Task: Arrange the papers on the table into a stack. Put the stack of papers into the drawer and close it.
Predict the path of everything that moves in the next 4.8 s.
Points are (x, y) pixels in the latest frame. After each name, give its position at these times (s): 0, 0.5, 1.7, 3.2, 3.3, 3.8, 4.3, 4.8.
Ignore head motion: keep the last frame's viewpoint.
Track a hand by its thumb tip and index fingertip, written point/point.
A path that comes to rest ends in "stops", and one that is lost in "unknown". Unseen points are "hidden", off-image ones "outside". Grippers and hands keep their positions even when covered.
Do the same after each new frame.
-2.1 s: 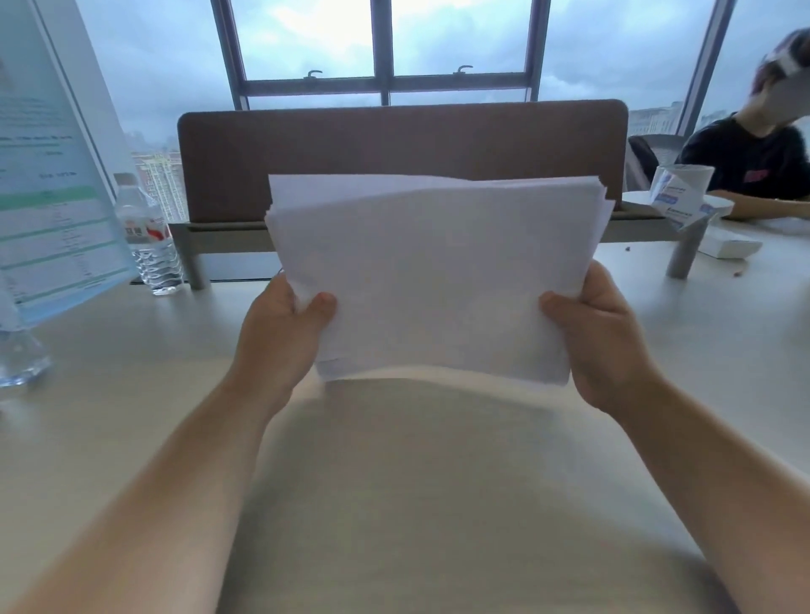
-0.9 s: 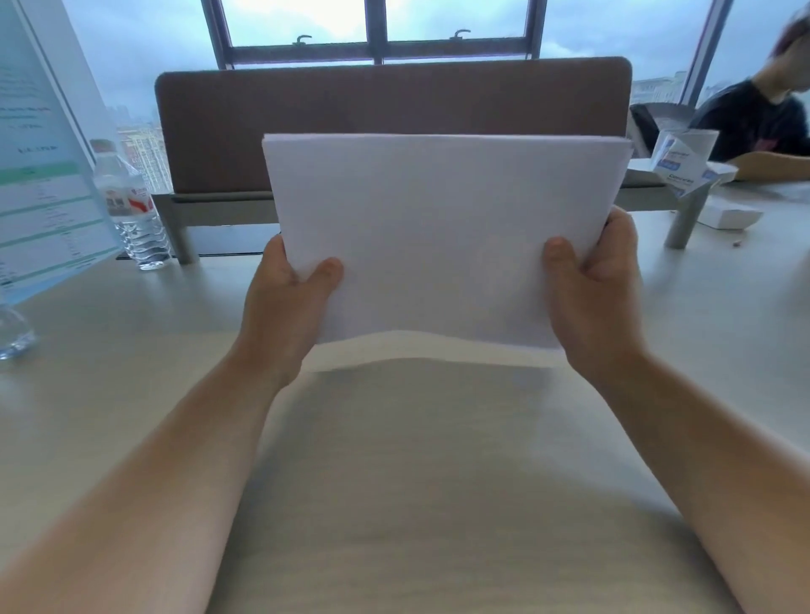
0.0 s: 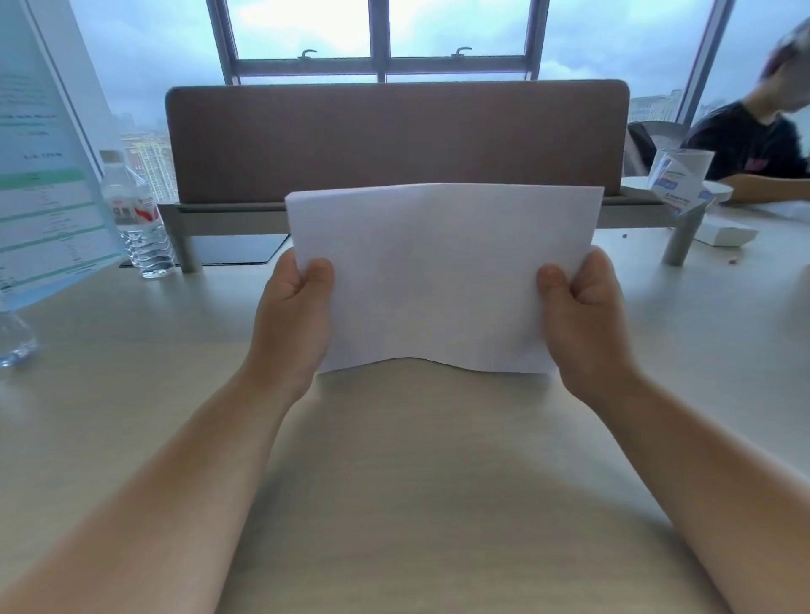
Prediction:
stack of white papers: (439, 275) (437, 283) (440, 270) (446, 234) (447, 232) (448, 230) (447, 240) (537, 356)
left hand: (319, 263)/(338, 254) (313, 279)/(326, 276) (319, 273)/(326, 278) (353, 276)/(356, 296) (348, 265)/(354, 282) (339, 258)/(360, 275) (341, 263)/(344, 293) (399, 330)/(409, 372)
right hand: (548, 267)/(550, 262) (532, 284)/(539, 274) (531, 314)/(525, 297) (532, 279)/(530, 289) (540, 267)/(535, 268) (542, 264)/(530, 264) (544, 267)/(542, 286) (663, 314)/(638, 344)

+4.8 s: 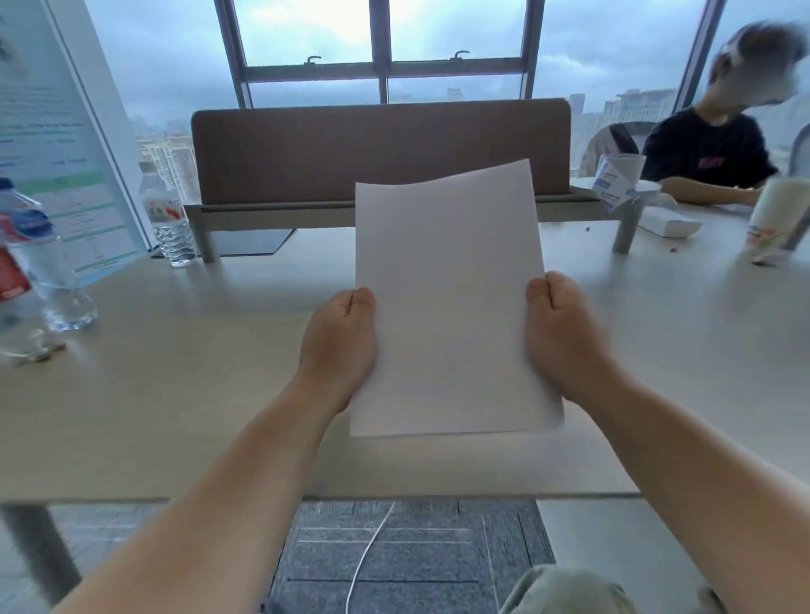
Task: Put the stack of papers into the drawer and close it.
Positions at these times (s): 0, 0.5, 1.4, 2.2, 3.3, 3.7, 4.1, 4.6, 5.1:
stack of white papers: (449, 304) outside outside outside outside outside stops
left hand: (360, 288)/(370, 320) (605, 409)/(610, 447) outside outside outside outside outside outside outside
right hand: (540, 277)/(529, 300) outside outside outside outside outside unknown

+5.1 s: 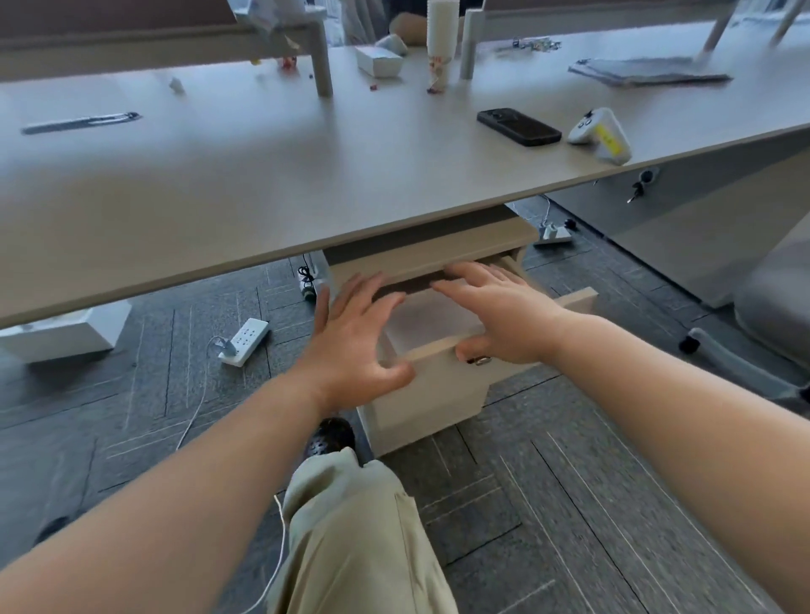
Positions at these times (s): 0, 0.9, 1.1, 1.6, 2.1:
beige cabinet drawer: (466, 354) (418, 309) stops
left hand: (414, 364)/(402, 289) (364, 306)/(356, 271) stops
right hand: (453, 351)/(432, 277) (417, 286)/(404, 253) stops

